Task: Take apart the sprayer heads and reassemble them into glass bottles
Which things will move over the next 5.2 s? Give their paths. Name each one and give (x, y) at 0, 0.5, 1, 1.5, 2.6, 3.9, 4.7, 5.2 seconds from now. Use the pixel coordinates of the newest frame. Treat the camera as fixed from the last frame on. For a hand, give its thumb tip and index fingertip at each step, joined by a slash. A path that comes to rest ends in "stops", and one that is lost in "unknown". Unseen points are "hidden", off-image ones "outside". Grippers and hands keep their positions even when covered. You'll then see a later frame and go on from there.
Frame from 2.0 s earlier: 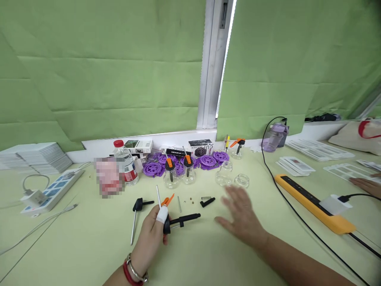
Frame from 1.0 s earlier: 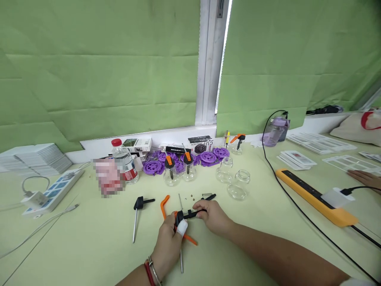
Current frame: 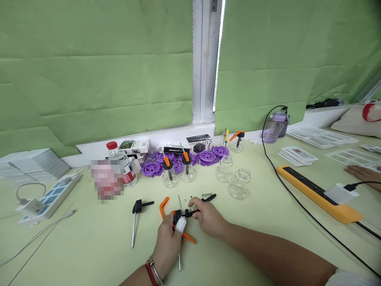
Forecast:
black sprayer head with metal spout: (177, 216) (176, 216) (176, 216) (176, 215) (177, 216) (183, 222) stops
black plastic pump tube: (192, 213) (191, 213) (192, 212) (191, 212) (193, 212) (210, 193) (207, 199) (207, 197)
black plastic pump tube: (210, 198) (210, 198) (210, 198) (210, 198) (210, 198) (210, 198) (210, 207) (210, 205)
orange trigger lever: (188, 237) (187, 236) (187, 237) (187, 236) (187, 236) (189, 247) stops
left hand: (184, 217)/(185, 218) (184, 216)/(185, 220) (184, 216)/(184, 219) (184, 216)/(184, 219) (184, 215)/(184, 220) (188, 224)/(185, 223) stops
right hand: (197, 215)/(191, 211) (197, 215)/(191, 210) (197, 214)/(190, 211) (197, 214)/(190, 212) (197, 213)/(190, 212) (216, 193)/(211, 194) (214, 208)/(208, 208) (201, 200)/(195, 189)

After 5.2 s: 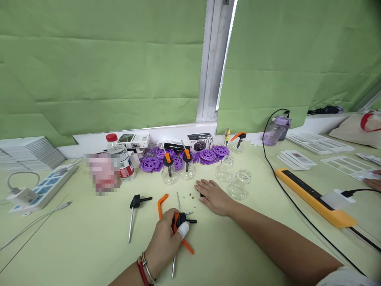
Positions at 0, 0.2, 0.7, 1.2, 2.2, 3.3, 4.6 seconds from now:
black sprayer head with metal spout: (181, 219) (181, 219) (179, 215) (188, 233) (181, 179) (123, 206) (123, 206)
black sprayer head with metal spout: (135, 202) (135, 202) (135, 202) (135, 202) (135, 202) (98, 230) (87, 247)
black sprayer head with metal spout: (187, 156) (187, 156) (187, 156) (187, 156) (187, 156) (187, 157) (164, 228)
clear glass bottle: (188, 172) (188, 172) (188, 172) (188, 172) (188, 172) (187, 172) (167, 268)
black plastic pump tube: (187, 167) (187, 167) (187, 167) (187, 167) (187, 167) hidden (167, 266)
orange trigger lever: (187, 245) (187, 245) (181, 242) (175, 260) (147, 209) (152, 207) (152, 207)
thin metal piston rod: (189, 214) (189, 214) (186, 213) (182, 213) (184, 198) stops
left hand: (186, 221)/(183, 221) (186, 222)/(183, 220) (185, 218)/(181, 207) (190, 245)/(189, 243) (150, 204)/(154, 206) (106, 232)/(110, 221) (174, 233)/(176, 221)
right hand: (200, 198)/(194, 186) (202, 197)/(196, 185) (185, 214)/(180, 219) (182, 220)/(187, 226) (187, 187)/(184, 187) (183, 167)/(187, 157) (191, 205)/(196, 214)

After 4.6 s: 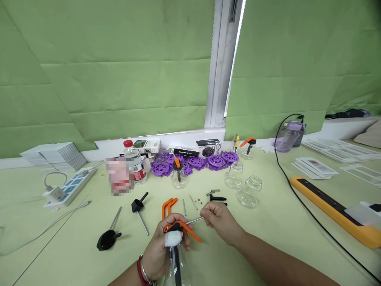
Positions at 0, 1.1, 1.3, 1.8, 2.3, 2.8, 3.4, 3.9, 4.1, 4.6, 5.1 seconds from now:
black sprayer head with metal spout: (174, 229) (170, 223) (170, 222) (170, 222) (162, 218) (160, 215) (171, 232) (169, 228) (168, 227) (164, 226) (166, 223)
clear glass bottle: (177, 268) (172, 263) (172, 262) (172, 262) (168, 259) (171, 254) (196, 251) (195, 233) (195, 227) (204, 233) (272, 219)
black plastic pump tube: (177, 267) (173, 263) (172, 262) (172, 260) (168, 254) (169, 248) (192, 245) (192, 232) (191, 227) (187, 227) (187, 221)
left hand: (184, 235)/(186, 223) (176, 224)/(181, 217) (176, 224)/(181, 216) (176, 222)/(181, 215) (168, 216)/(174, 208) (163, 208)/(168, 205) (178, 220)/(176, 229) (175, 215)/(173, 225) (173, 213)/(172, 225) (167, 206)/(167, 222) (168, 208)/(168, 221)
right hand: (200, 209)/(205, 219) (202, 207)/(204, 213) (201, 210)/(202, 212) (202, 207)/(204, 210) unknown

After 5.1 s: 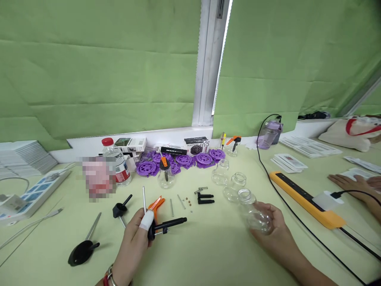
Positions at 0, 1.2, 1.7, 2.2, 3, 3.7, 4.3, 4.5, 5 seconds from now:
black sprayer head with metal spout: (151, 229) (177, 234) (175, 229) (174, 226) stops
clear glass bottle: (255, 213) (253, 198) stops
black plastic pump tube: (174, 223) (195, 226) (185, 224) (188, 220) stops
left hand: (153, 212)/(154, 226) (173, 252)/(168, 226) (181, 232)/(173, 236) (180, 227)/(172, 234) stops
right hand: (250, 224)/(260, 206) (197, 231)/(190, 234) (187, 231)/(186, 218) (187, 226)/(186, 219) stops

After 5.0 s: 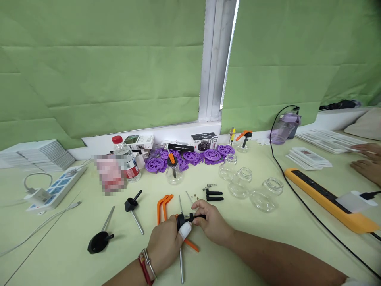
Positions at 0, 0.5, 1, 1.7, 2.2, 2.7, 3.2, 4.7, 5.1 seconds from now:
black sprayer head with metal spout: (180, 221) (180, 221) (180, 221) (180, 222) (180, 222) (175, 229) (175, 229) (174, 228) (172, 226)
black plastic pump tube: (198, 216) (197, 216) (198, 216) (197, 218) (199, 217) (200, 225) stops
left hand: (187, 222)/(179, 230) (188, 222)/(179, 229) (188, 222)/(179, 229) (188, 223)/(179, 229) (186, 223)/(178, 230) (182, 229)/(171, 241) (182, 231)/(172, 241) (181, 230)/(170, 242) (179, 227)/(165, 242)
right hand: (195, 221)/(192, 213) (195, 221)/(193, 215) (196, 221)/(194, 216) (195, 222)/(193, 216) (196, 222)/(196, 218) (193, 224)/(193, 223) (187, 213)/(187, 216) (196, 196)/(195, 201) (197, 198)/(194, 203)

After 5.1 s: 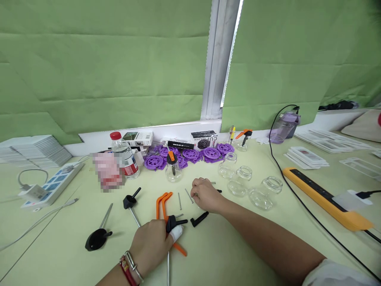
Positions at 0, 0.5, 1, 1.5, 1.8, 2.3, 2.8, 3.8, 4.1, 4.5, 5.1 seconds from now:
black sprayer head with metal spout: (171, 223) (171, 223) (171, 223) (171, 223) (171, 223) (171, 223) (171, 223) (174, 219) (173, 218) (179, 222) (191, 246)
black plastic pump tube: (199, 219) (198, 220) (214, 185) (215, 185) (217, 184) (219, 183) (213, 191) stops
left hand: (178, 225)/(164, 239) (178, 225)/(164, 239) (178, 225)/(163, 241) (178, 224)/(163, 240) (178, 225)/(164, 241) (177, 225)/(163, 241) (178, 225)/(164, 241) (172, 228)/(172, 220) (172, 225)/(173, 220) (176, 230)/(180, 222) (181, 263)/(194, 249)
right hand: (196, 196)/(193, 201) (203, 225)/(199, 221) (222, 189)/(218, 190) (225, 186)/(220, 188) (226, 183)/(223, 186) (227, 180)/(225, 184) (219, 203)/(214, 200) (190, 221)/(194, 231) (186, 225)/(192, 234) (185, 230)/(192, 234) (182, 216)/(190, 221)

